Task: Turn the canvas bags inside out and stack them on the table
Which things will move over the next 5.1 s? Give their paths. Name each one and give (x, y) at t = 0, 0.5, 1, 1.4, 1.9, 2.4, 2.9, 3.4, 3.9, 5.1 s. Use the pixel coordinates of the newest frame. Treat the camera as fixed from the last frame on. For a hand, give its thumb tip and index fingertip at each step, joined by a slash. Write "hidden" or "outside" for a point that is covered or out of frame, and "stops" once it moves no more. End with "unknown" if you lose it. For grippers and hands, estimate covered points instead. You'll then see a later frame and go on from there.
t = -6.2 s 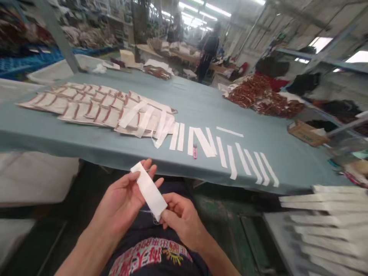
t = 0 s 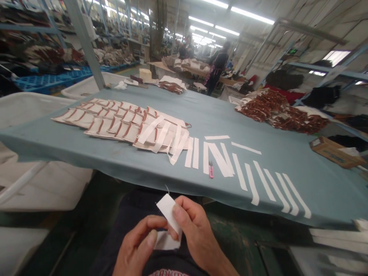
white fabric strip: (170, 221) (194, 249) (179, 211) (180, 210) (176, 215) (178, 220) (177, 222) (180, 222) (183, 221) (187, 177)
left hand: (159, 229)/(167, 235) (181, 221)/(179, 219) (180, 204)/(174, 216) (184, 205)/(177, 220) (175, 207)/(170, 226) (175, 215)/(174, 231) (171, 213)/(167, 206) (168, 208)/(162, 187) (171, 210)/(165, 189) (179, 185)/(181, 179)
right hand: (172, 206)/(169, 227) (169, 232)/(184, 239) (195, 199)/(182, 204) (182, 201)/(178, 209) (178, 203)/(173, 213) (179, 206)/(172, 211) (177, 214)/(169, 209) (182, 218)/(179, 219) (182, 209)/(181, 219) (186, 174)/(187, 175)

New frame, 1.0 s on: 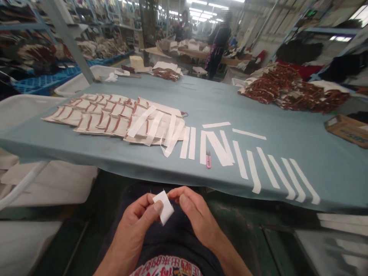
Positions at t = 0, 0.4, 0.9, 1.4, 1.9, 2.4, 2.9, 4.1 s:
white fabric strip: (164, 207) (165, 206) (161, 211) (163, 216) (162, 219) (161, 220) (168, 218) (182, 169)
left hand: (163, 200)/(159, 212) (168, 202)/(163, 216) (159, 203)/(155, 223) (158, 212)/(158, 228) (156, 210)/(153, 202) (154, 204)/(150, 182) (156, 207)/(155, 183) (171, 179)/(174, 172)
right hand: (178, 195)/(168, 200) (165, 198)/(164, 205) (158, 200)/(158, 209) (159, 204)/(158, 207) (156, 213)/(153, 206) (156, 219)/(163, 216) (161, 207)/(167, 214) (181, 166)/(182, 167)

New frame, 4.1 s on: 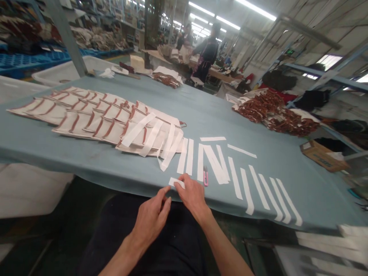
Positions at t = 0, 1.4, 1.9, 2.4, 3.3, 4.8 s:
cream canvas bag with brown trim: (26, 109) (26, 109) (26, 109) (26, 110) outside outside
left hand: (168, 199)/(172, 190) (141, 184)/(142, 187) outside/(3, 120) (20, 102)/(22, 105) (5, 169)/(13, 170) outside

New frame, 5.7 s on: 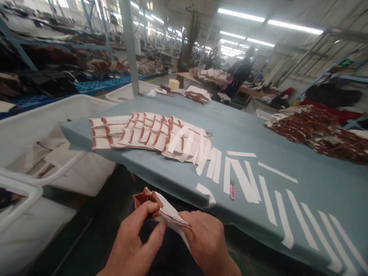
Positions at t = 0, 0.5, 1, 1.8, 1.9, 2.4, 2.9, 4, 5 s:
cream canvas bag with brown trim: (167, 215) (183, 236) (185, 263) (180, 254) (180, 251) (163, 248) (157, 252) (184, 246) (179, 261)
left hand: (158, 217)/(162, 216) (180, 247)/(178, 260) (177, 247)/(175, 271) (177, 242)/(175, 258) (176, 242)/(174, 258) (169, 235)/(158, 257) (161, 231)/(165, 244) (178, 248)/(171, 262) (165, 243)/(157, 264)
right hand: (183, 224)/(178, 220) (183, 254)/(188, 252) (176, 248)/(184, 254) (181, 241)/(182, 250) (180, 244)/(182, 251) (170, 242)/(170, 248) (172, 249)/(170, 257) (186, 257)/(185, 269) (169, 234)/(170, 243)

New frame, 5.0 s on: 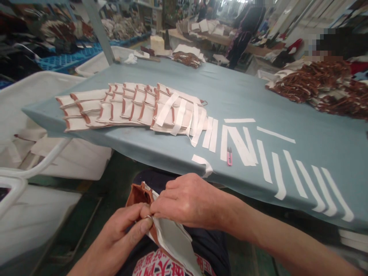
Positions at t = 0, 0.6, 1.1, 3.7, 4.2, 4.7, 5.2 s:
white fabric strip: (204, 164) (204, 164) (204, 164) (197, 160) (199, 159) (181, 218) (175, 208)
cream canvas bag with brown trim: (167, 232) (167, 236) (167, 244) (163, 198) (171, 208) (166, 211) (152, 210)
left hand: (152, 216)/(147, 235) (160, 217)/(152, 241) (157, 227)/(143, 251) (159, 197)/(159, 214) (163, 198)/(166, 217) (165, 198)/(159, 223) (159, 203)/(147, 228)
right hand: (155, 208)/(158, 216) (156, 209)/(168, 221) (162, 222)/(170, 227) (200, 159)/(200, 162) (199, 153)/(201, 159) (180, 215)/(184, 229) (169, 206)/(174, 218)

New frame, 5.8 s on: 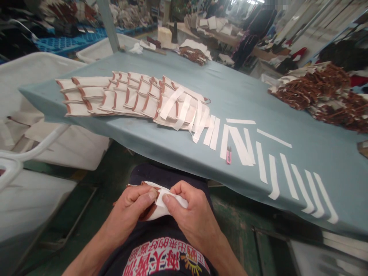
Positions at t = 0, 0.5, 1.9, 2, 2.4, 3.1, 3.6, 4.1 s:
white fabric strip: (171, 199) (173, 198) (158, 210) (157, 209) (168, 236) (160, 235) (157, 235) (156, 233)
cream canvas bag with brown trim: (154, 202) (154, 198) (150, 204) (148, 203) (156, 211) (169, 220) (165, 224) (160, 224)
left hand: (158, 191)/(146, 213) (163, 199)/(162, 211) (157, 193)/(150, 210) (155, 192)/(148, 208) (166, 208)/(160, 221) (162, 195)/(152, 208) (166, 196)/(153, 208) (162, 191)/(145, 202)

